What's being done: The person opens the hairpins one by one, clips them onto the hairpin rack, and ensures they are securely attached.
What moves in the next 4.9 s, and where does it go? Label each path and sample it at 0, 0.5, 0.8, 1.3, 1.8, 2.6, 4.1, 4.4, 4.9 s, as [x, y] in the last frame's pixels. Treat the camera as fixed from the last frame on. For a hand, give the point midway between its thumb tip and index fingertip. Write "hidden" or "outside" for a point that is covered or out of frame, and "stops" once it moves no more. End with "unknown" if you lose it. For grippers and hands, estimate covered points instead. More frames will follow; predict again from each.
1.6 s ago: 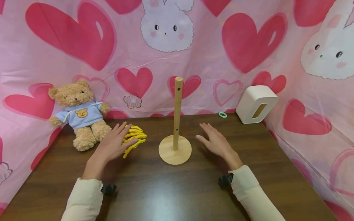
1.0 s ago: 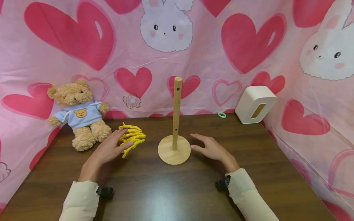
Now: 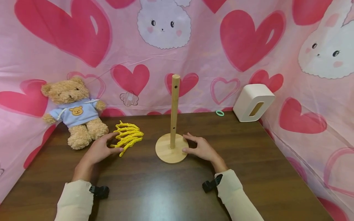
yellow hair clip: [126, 141] [126, 141] [126, 141] [125, 140] [127, 138] [136, 126] [150, 124] [153, 124] [157, 122]
left hand: [120, 142] [116, 148] [114, 149] [113, 145] [113, 142] [121, 129] [137, 123] [140, 123] [145, 123]

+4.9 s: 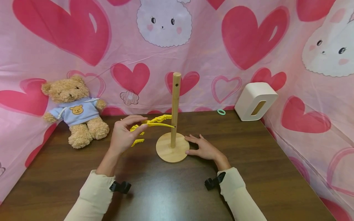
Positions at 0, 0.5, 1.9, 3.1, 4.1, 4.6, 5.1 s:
yellow hair clip: [158, 121] [166, 120] [172, 118] stops
left hand: [145, 122] [156, 120] [160, 119] [132, 120] [117, 132] [119, 144] [122, 149]

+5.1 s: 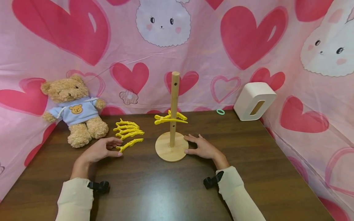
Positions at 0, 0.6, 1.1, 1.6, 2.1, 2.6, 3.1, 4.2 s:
yellow hair clip: [130, 144] [130, 143] [131, 142] [133, 135] [135, 123] [136, 112] [144, 110] [164, 114]
left hand: [121, 149] [120, 151] [119, 142] [118, 132] [120, 123] [120, 114] [127, 112] [152, 115]

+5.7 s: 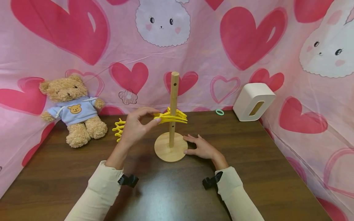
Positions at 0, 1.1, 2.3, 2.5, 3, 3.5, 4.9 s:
yellow hair clip: [130, 134] [130, 134] [130, 134] [130, 134] [130, 134] [131, 134] [133, 126]
left hand: [159, 116] [136, 116] [117, 127] [117, 129] [118, 134] [120, 138] [119, 128]

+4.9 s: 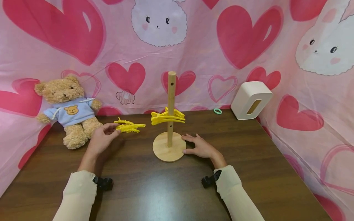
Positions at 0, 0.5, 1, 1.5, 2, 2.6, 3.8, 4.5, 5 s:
yellow hair clip: [131, 126] [133, 120] [132, 111] [139, 106] [147, 109] [162, 111] [169, 112] stops
left hand: [117, 128] [119, 121] [117, 114] [123, 110] [134, 111] [147, 112] [156, 112] [156, 113] [147, 110]

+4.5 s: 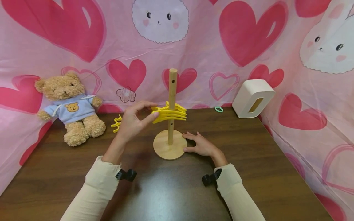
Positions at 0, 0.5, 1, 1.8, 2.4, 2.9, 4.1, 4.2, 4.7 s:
yellow hair clip: [128, 128] [128, 128] [128, 128] [128, 128] [128, 128] [128, 128] [133, 127] [133, 126] [133, 120]
left hand: [157, 111] [148, 108] [132, 108] [118, 118] [119, 123] [118, 129] [121, 128] [121, 126] [119, 119]

